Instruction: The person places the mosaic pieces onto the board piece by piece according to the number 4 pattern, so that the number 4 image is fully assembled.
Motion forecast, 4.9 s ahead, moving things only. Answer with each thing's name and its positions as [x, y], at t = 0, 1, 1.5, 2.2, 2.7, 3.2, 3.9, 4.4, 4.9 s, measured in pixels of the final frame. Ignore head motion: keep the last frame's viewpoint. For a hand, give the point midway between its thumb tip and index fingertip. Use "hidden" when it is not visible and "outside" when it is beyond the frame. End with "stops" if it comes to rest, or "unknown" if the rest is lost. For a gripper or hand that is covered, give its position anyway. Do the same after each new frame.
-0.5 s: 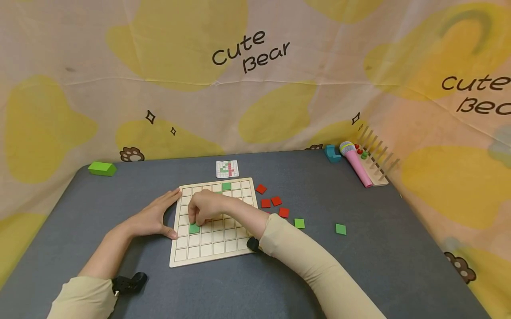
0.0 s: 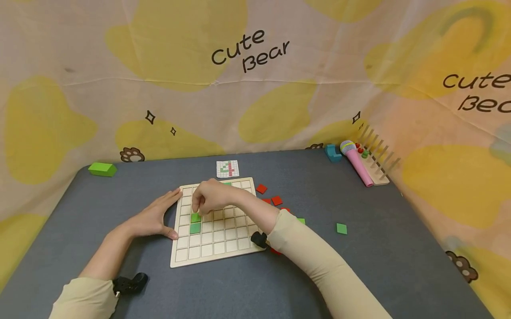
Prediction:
lime green square tile: [302, 221] [302, 221] [302, 221] [302, 221] [299, 221] [295, 216] [263, 199] [238, 201] [215, 206]
right hand: [196, 213] [276, 195] [294, 213] [298, 223] [298, 222] [293, 214] [257, 197] [232, 198] [212, 203]

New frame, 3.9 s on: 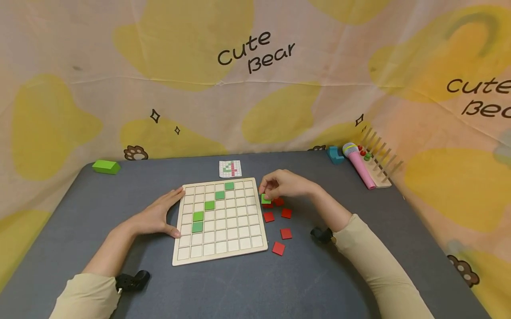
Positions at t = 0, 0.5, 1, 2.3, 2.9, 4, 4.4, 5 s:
lime green square tile: [266, 199] [241, 200] [218, 206] [209, 225] stops
right hand: [260, 197] [235, 197] [215, 202] [206, 222] [207, 223] [245, 196] [280, 196] [325, 211]

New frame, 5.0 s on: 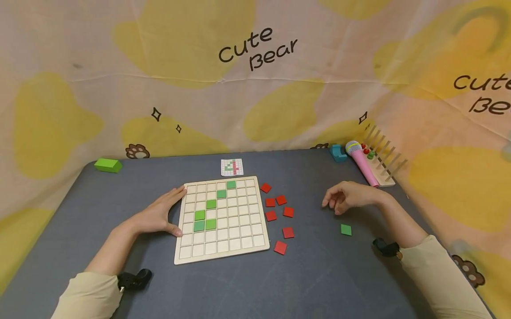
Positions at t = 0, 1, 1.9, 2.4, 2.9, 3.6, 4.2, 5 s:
green square tile: [346, 229] [346, 230] [337, 222] [320, 210] [292, 201] [251, 198] [228, 208] [223, 217]
right hand: [327, 211] [345, 232] [335, 221] [315, 209] [287, 201] [245, 196] [224, 205] [218, 214]

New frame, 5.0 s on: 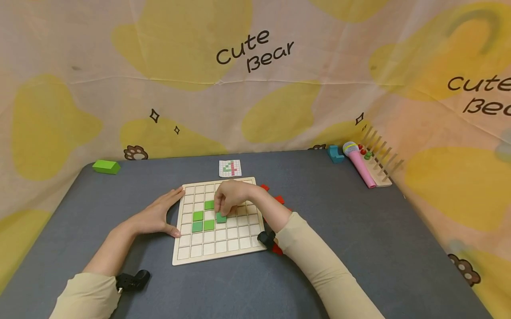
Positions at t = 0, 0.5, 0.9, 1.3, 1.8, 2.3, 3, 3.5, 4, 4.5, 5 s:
red square tile: [264, 187] [264, 187] [264, 187] [264, 187] [264, 187] [264, 187] [264, 187] [264, 187] [266, 186] [262, 184] [248, 182]
right hand: [216, 214] [217, 219] [217, 221] [221, 212] [245, 187] [260, 185] [261, 188] [261, 189] [264, 187] [259, 182] [243, 182]

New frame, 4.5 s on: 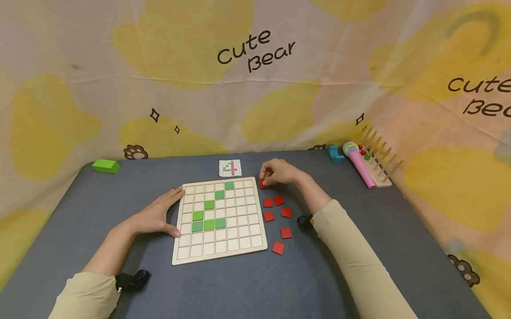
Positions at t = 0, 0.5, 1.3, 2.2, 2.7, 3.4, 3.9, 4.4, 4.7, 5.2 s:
red square tile: [263, 183] [248, 182] [230, 190] stops
right hand: [259, 182] [243, 181] [228, 188] [227, 191] [235, 185] [269, 188] [272, 196] [274, 200] [274, 201] [274, 194]

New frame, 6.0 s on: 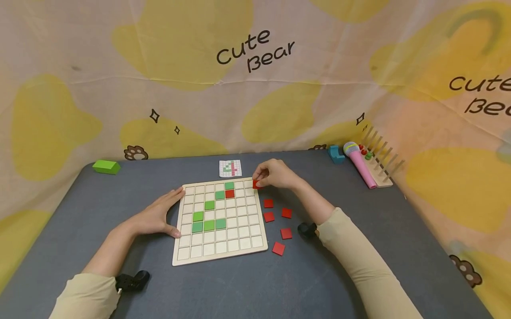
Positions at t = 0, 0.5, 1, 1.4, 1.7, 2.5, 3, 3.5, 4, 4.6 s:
red square tile: [256, 184] [240, 189] [231, 196] [230, 200] stops
right hand: [252, 183] [236, 186] [228, 194] [227, 197] [228, 198] [228, 198] [235, 191] [256, 190] [264, 198] [265, 203]

